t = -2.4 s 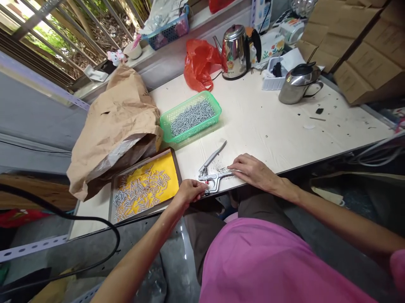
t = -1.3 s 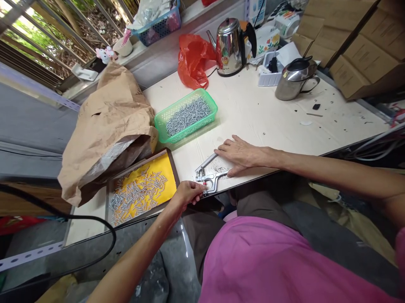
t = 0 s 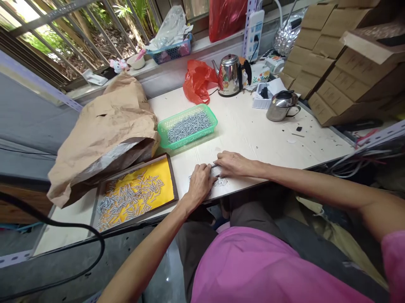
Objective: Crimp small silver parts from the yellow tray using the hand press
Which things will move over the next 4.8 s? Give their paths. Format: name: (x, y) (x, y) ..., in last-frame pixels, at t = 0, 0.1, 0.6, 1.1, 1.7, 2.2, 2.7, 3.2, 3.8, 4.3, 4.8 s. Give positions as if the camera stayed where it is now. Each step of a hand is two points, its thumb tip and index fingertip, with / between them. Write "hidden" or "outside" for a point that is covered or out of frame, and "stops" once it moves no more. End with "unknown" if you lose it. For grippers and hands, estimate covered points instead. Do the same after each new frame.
silver hand press pliers: (214, 172) (213, 172) (195, 186) (194, 188) (194, 188) (200, 182) (208, 177) stops
small silver part: hidden hidden hidden hidden hidden (171, 178) (203, 189) stops
left hand: (215, 177)/(214, 171) (217, 180)/(217, 172) (235, 192)/(233, 183) (164, 192)/(168, 188) (168, 185)/(170, 190) (175, 181)/(176, 183) (205, 186)/(202, 194) (207, 187)/(201, 197) stops
right hand: (220, 175)/(220, 168) (218, 173)/(219, 167) (202, 175)/(202, 176) (178, 151)/(178, 153) (204, 181)/(201, 177) (217, 179)/(219, 182) (221, 172)/(223, 175) (221, 172)/(223, 175) (222, 172)/(222, 175) (221, 176)/(218, 171) (222, 178)/(212, 161)

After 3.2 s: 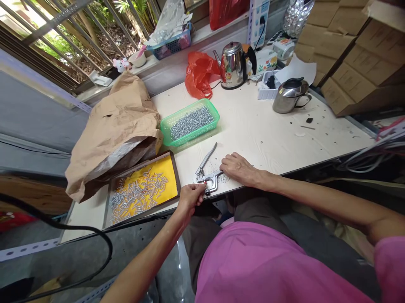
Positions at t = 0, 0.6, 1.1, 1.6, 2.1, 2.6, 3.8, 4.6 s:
silver hand press pliers: (210, 174) (210, 174) (210, 174) (210, 175) (218, 167) (219, 167) (203, 180) (206, 179)
left hand: (209, 183)/(204, 193) (209, 184)/(204, 193) (210, 185)/(205, 193) (210, 185)/(206, 194) (221, 176)/(216, 160) (219, 167)/(218, 165) (239, 187)/(236, 179) (159, 178)/(162, 178)
right hand: (224, 169)/(225, 172) (224, 169)/(224, 172) (223, 172)/(220, 167) (224, 174)/(214, 157) (226, 174)/(221, 161) (224, 164)/(225, 163) (202, 186)/(205, 188) (181, 136)/(180, 131)

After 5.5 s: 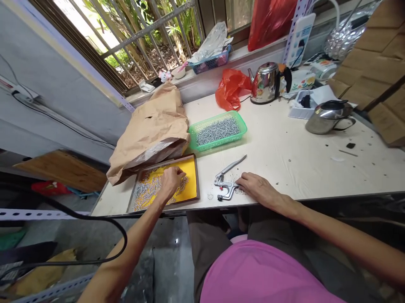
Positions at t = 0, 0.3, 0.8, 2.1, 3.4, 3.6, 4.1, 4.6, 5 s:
silver hand press pliers: (228, 183) (230, 183) (229, 183) (230, 183) (243, 178) (241, 180) (232, 180) (226, 186) (225, 185)
small silver part: hidden (181, 174) (191, 178) (223, 193) hidden hidden hidden hidden hidden
left hand: (183, 174)/(182, 176) (184, 173)/(181, 176) (193, 178)/(191, 183) (230, 194)/(219, 199) (243, 186)/(241, 178) (243, 183)/(240, 181) (249, 194)/(251, 184) (256, 202)/(257, 192) (231, 195)/(235, 189)
right hand: (243, 185)/(241, 187) (244, 185)/(240, 188) (244, 185)/(241, 188) (245, 187)/(242, 188) (249, 185)/(249, 178) (247, 181)/(248, 179) (245, 173)/(246, 170) (221, 194)/(224, 195) (204, 162)/(204, 164)

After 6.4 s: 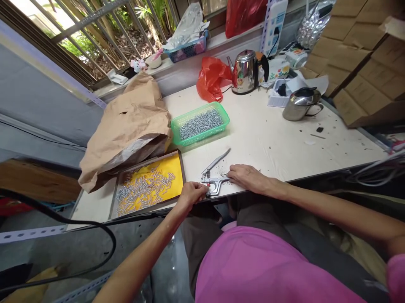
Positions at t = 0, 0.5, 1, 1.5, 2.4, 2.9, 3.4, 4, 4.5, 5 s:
silver hand press pliers: (215, 178) (215, 178) (215, 177) (225, 172) (218, 172) (214, 181) (212, 183) (209, 180) (216, 176) (218, 176)
small silver part: hidden hidden hidden hidden hidden hidden hidden hidden (204, 180) (213, 187)
left hand: (210, 187)/(208, 193) (212, 190)/(206, 196) (212, 189)/(206, 196) (225, 182)/(224, 164) (233, 182)/(232, 170) (245, 195)/(240, 180) (184, 189)/(188, 188) (163, 177)/(165, 178) (207, 181)/(202, 181) (217, 184)/(209, 193)
right hand: (231, 179)/(232, 181) (231, 182)/(231, 180) (231, 182)/(223, 161) (232, 182)/(229, 168) (230, 166)/(231, 163) (210, 185)/(211, 186) (190, 153)/(189, 155) (219, 173)/(219, 175) (230, 176)/(231, 177) (232, 175)/(233, 177)

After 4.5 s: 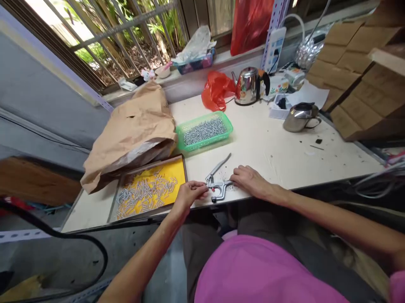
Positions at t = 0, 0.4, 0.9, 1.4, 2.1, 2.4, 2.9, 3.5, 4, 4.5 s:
silver hand press pliers: (220, 182) (221, 182) (222, 182) (220, 182) (220, 181) (223, 180) (229, 176) (221, 177) (215, 183) (215, 189)
small silver part: (208, 185) (216, 192) (216, 193) (216, 194) (215, 194) hidden hidden hidden hidden hidden
left hand: (211, 186)/(206, 186) (221, 189)/(212, 198) (223, 194)/(214, 200) unknown
right hand: (233, 182)/(234, 184) (235, 181)/(236, 183) (234, 185)/(232, 179) (234, 185)/(226, 167) (235, 185)/(230, 169) (234, 183)/(234, 174) (236, 182)/(236, 176) (233, 179)/(233, 171) (214, 173)/(214, 174) (204, 186)/(203, 187)

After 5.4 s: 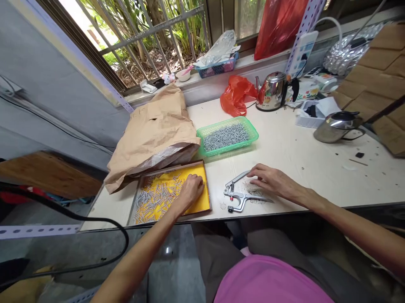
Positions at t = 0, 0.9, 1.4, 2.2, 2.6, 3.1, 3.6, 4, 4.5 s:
silver hand press pliers: (241, 194) (245, 188) (245, 189) (244, 188) (250, 184) (255, 185) (251, 183) (245, 189) (242, 190)
left hand: (201, 184)/(203, 187) (243, 196)/(239, 201) (245, 200)/(240, 206) (245, 200)/(239, 207) (252, 195)/(248, 183) (256, 186)/(254, 184) (259, 192)/(260, 182) (281, 210)/(279, 194) (229, 210)/(233, 206)
right hand: (254, 181)/(248, 180) (259, 189)/(261, 192) (259, 188)/(261, 192) (260, 191)/(253, 172) (260, 190)/(259, 178) (260, 183)/(261, 182) (262, 185)/(259, 177) (252, 169)/(250, 169) (233, 206)/(231, 206)

